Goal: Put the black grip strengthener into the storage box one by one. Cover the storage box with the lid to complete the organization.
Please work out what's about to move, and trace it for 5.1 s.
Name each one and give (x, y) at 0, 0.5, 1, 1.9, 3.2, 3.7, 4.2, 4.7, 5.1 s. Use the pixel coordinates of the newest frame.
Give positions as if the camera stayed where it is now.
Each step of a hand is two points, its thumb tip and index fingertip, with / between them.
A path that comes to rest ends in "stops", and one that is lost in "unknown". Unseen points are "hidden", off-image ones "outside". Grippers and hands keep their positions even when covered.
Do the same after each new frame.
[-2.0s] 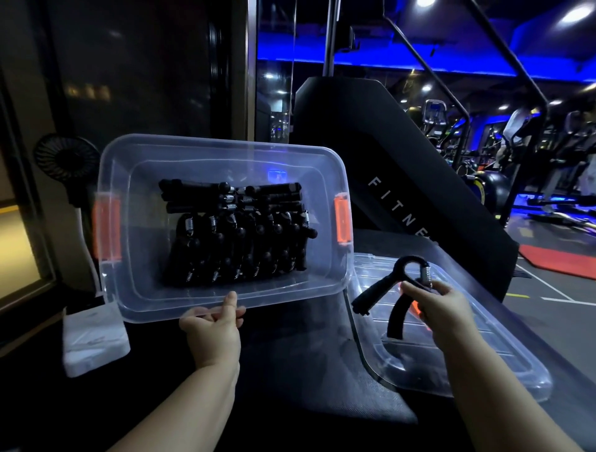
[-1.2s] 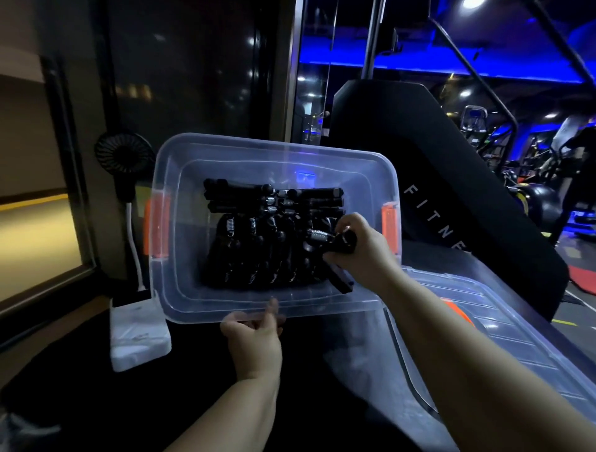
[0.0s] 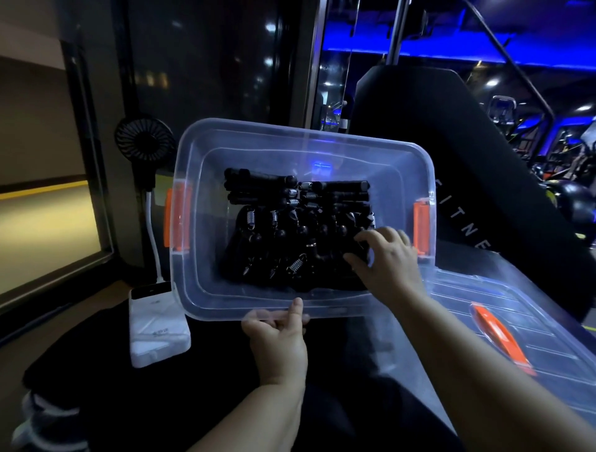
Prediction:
clear storage box with orange latches: (301, 222) (301, 222) (302, 229) (321, 222) (320, 217) (319, 217) (313, 224) stops
left hand: (294, 298)/(272, 309) (294, 298)/(273, 310) (287, 301)/(265, 307) (250, 261)/(195, 261) (207, 190)/(203, 215) (227, 162)/(211, 178) (233, 166)/(224, 184) stops
right hand: (348, 257)/(359, 239) (410, 273)/(416, 265) (406, 280)/(416, 273) (434, 264)/(444, 262) (434, 192)/(440, 211) (423, 180)/(427, 206) (395, 183)/(413, 214) (391, 188)/(405, 213) (396, 183)/(409, 210)

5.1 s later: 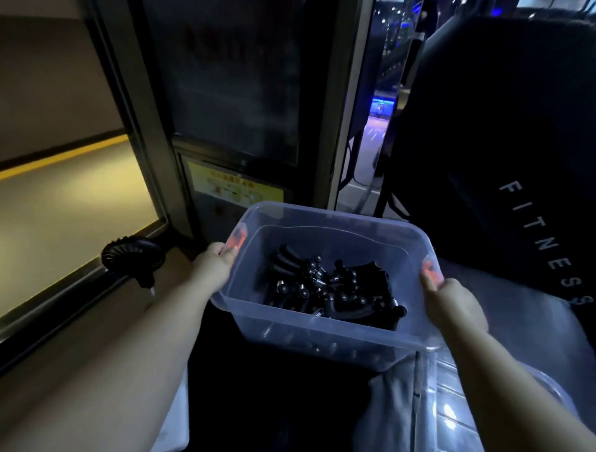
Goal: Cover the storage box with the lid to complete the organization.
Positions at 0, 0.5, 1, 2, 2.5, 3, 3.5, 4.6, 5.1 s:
clear lid with orange handle: (466, 410) (466, 410) (466, 410) outside outside (514, 243) (357, 241) (330, 264) (329, 267)
left hand: (237, 241)/(231, 255) (240, 263)/(215, 260) (465, 335)/(431, 328) (468, 423)/(407, 394) (554, 364)/(536, 368) (459, 222)/(447, 241) (283, 227)/(282, 240) (229, 259)/(223, 265) (238, 238)/(227, 266)
right hand: (428, 268)/(440, 294) (424, 294)/(453, 310) (519, 355)/(542, 374) outside outside outside (479, 279)/(483, 272) (424, 272)/(438, 262) (420, 275)/(446, 271)

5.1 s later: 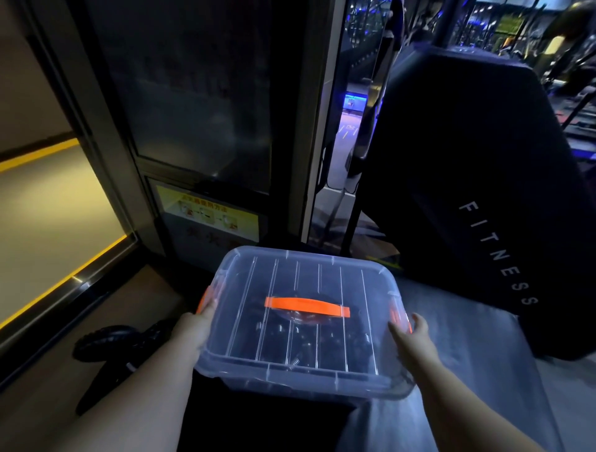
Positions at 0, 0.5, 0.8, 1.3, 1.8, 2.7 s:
clear storage box with orange latches: (304, 334) (304, 334) (304, 334) (301, 334) (305, 331) (448, 357)
clear lid with orange handle: (305, 315) (305, 316) (305, 316) (304, 316) (308, 313) (452, 338)
left hand: (214, 296)/(205, 320) (219, 304)/(204, 313) (219, 302)/(206, 309) (222, 303)/(201, 308) (219, 298)/(208, 310) (363, 300)/(349, 309)
right hand: (388, 322)/(411, 314) (391, 323)/(400, 329) (391, 323)/(401, 328) (394, 322)/(405, 327) (397, 321)/(404, 329) (552, 367)/(559, 380)

